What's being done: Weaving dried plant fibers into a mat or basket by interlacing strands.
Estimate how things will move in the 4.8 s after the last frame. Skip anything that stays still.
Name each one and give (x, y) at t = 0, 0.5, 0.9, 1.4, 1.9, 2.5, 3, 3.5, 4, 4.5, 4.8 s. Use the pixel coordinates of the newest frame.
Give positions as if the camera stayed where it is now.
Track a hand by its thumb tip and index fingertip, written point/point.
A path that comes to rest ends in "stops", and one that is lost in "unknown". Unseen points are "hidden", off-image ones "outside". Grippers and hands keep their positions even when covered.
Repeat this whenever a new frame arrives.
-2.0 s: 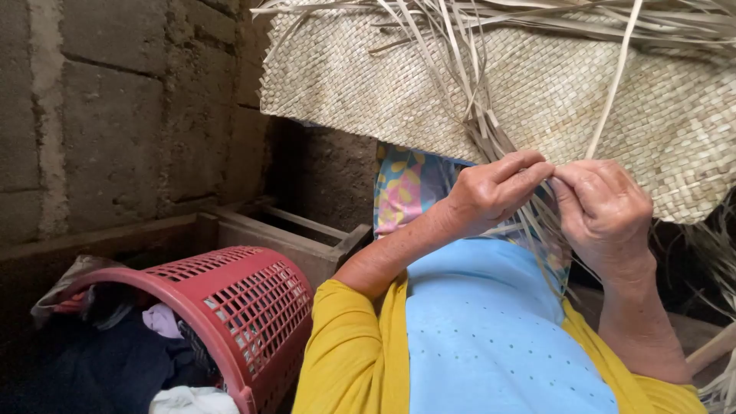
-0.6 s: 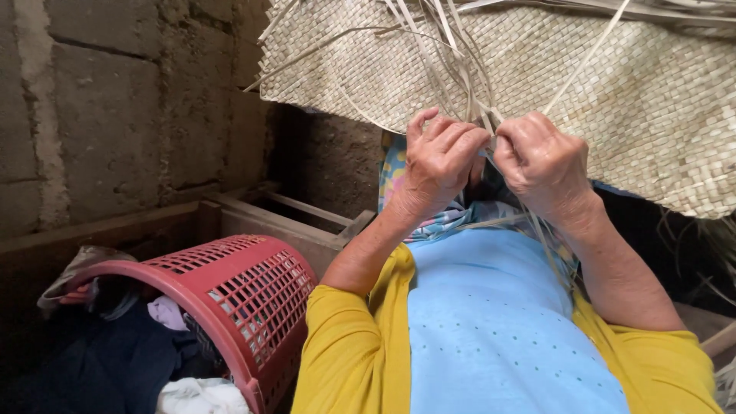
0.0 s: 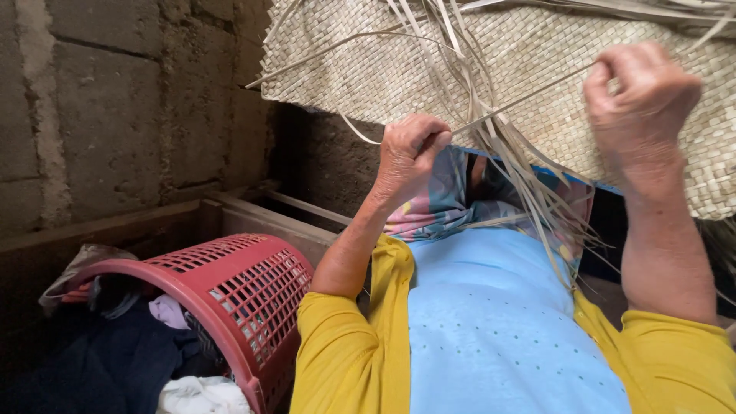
bunch of partly woven dried leaf strips: (485, 124) (484, 122) (483, 122) (487, 122) (484, 110) (480, 105) (480, 101) (482, 100) (478, 104) (483, 108) (484, 109)
long dried leaf strip: (517, 101) (518, 89) (518, 93) (519, 95) (564, 65) (560, 69) (543, 58) (546, 52) (523, 66) (519, 76) (537, 68)
left hand: (450, 133)/(444, 141) (459, 120)/(456, 120) (473, 124)/(467, 115) (477, 119)/(473, 113) (471, 109)/(471, 107) (468, 103)/(469, 104) (461, 107)/(474, 98) (474, 103)/(475, 92) (472, 98)/(475, 98) (476, 96)/(473, 102) (476, 98)/(474, 104)
right hand: (611, 56)/(597, 58) (491, 155)/(512, 138) (495, 142)/(494, 135) (507, 136)/(500, 132) (488, 101)/(490, 93) (479, 91)/(474, 92) (478, 83)/(475, 88) (484, 78)/(477, 85) (478, 112)/(476, 114) (501, 106)/(496, 100) (499, 107)/(503, 114)

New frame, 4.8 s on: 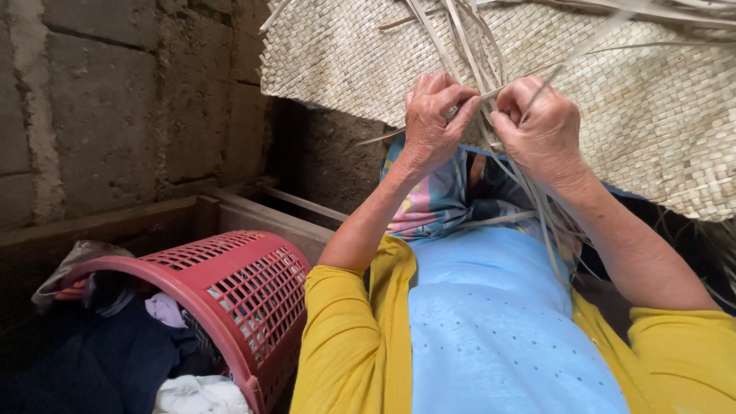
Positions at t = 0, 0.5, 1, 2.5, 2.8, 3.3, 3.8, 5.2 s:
right hand: (502, 107)/(505, 115) (488, 119)/(508, 129) (485, 118)/(486, 119) (488, 86)/(484, 84) (489, 88)/(494, 93) (504, 109)/(495, 109) (494, 112)/(496, 115) (498, 86)/(499, 68)

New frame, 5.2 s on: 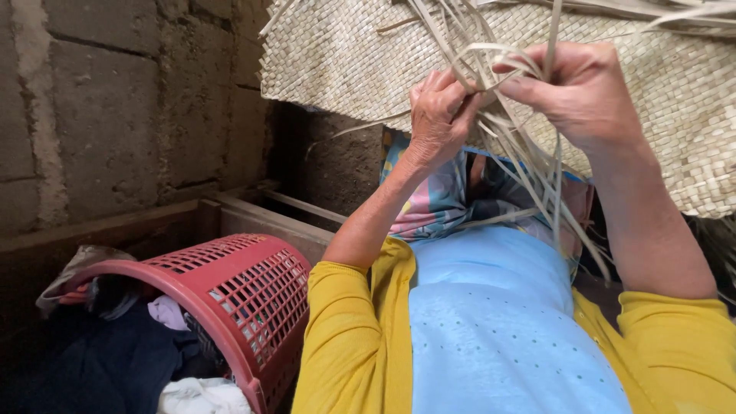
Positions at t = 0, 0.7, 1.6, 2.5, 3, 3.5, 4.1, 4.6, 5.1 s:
left hand: (490, 95)/(484, 93) (484, 92)/(482, 89) (488, 89)/(485, 92) (497, 92)/(472, 108) (491, 87)/(492, 87) (486, 90)/(481, 99) (485, 89)/(480, 89) (443, 34)/(448, 32) outside
right hand: (498, 85)/(498, 67) (474, 82)/(485, 81) (502, 108)/(508, 106) (495, 110)/(485, 103) (499, 76)/(522, 87) (490, 115)/(523, 137) (471, 152)/(502, 92) (495, 124)/(489, 118) (496, 127)/(490, 122)

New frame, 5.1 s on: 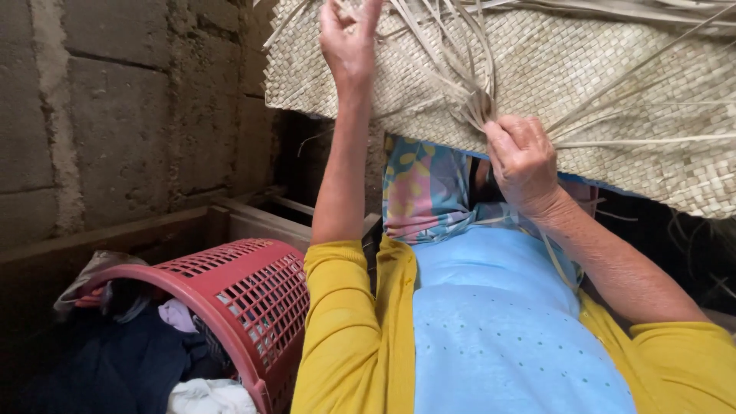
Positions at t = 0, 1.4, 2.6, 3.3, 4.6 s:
bunch of partly woven dried leaf strips: (476, 103) (498, 104) (498, 103) (499, 98) (498, 121)
long dried leaf strip: hidden hidden (723, 39) (641, 63) (425, 88)
right hand: (493, 128)/(488, 124) (490, 132)/(516, 143) outside outside (517, 126)/(517, 118)

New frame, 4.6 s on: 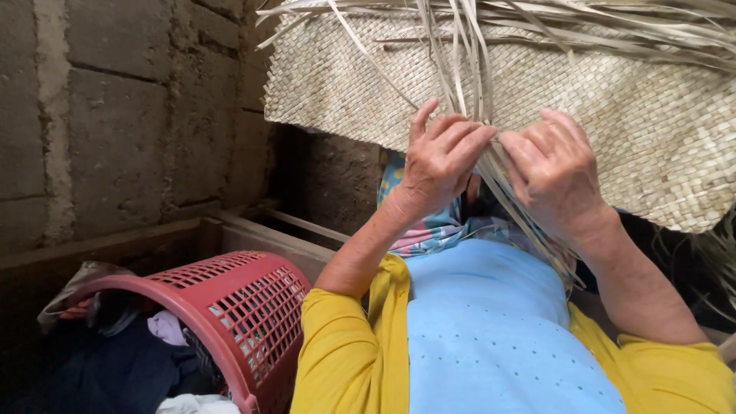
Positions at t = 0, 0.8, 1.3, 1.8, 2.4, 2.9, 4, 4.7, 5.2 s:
bunch of partly woven dried leaf strips: (485, 140) (472, 135) (477, 137) (481, 142) (477, 146) (476, 143) (472, 135) (480, 136) (479, 135)
long dried leaf strip: (416, 108) (385, 123) (400, 123) (397, 144) (397, 148) (398, 147) (389, 137) (397, 140) (397, 142)
left hand: (483, 150)/(494, 129) (453, 130)/(452, 132) (468, 124)/(471, 119) (465, 139)/(469, 134) (464, 141)/(469, 137) (466, 137)/(470, 136) (459, 125)/(459, 126) (474, 130)/(474, 128) (473, 127)/(473, 125)
right hand: (503, 146)/(503, 138) (615, 84)/(609, 70) (483, 165)/(501, 140) (500, 159)/(497, 142) (478, 162)/(488, 153) (487, 141)/(477, 136) (463, 117)/(473, 123) (470, 150)/(478, 151) (499, 122)/(517, 125)

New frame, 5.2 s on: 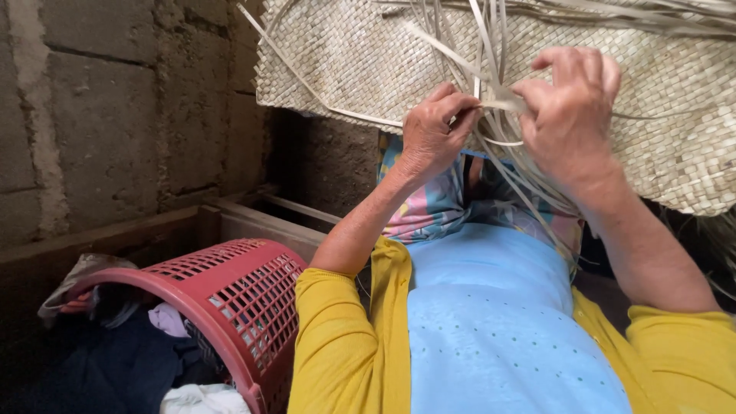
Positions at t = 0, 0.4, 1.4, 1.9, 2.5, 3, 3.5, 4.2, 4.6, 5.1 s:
left hand: (480, 107)/(480, 105) (480, 108)/(481, 104) (475, 106)/(473, 107) (479, 106)/(473, 108) (471, 108)/(470, 115) (476, 105)/(475, 104) (472, 105)/(476, 98) (476, 103)/(467, 110) (475, 101)/(468, 107) (469, 111)/(466, 117)
right hand: (508, 100)/(527, 104) (489, 132)/(510, 130) (494, 103)/(504, 109) (477, 97)/(487, 94) (478, 141)/(486, 145) (486, 123)/(502, 137) (487, 119)/(483, 119) (490, 84)/(507, 96) (483, 90)/(492, 94) (485, 128)/(479, 122)

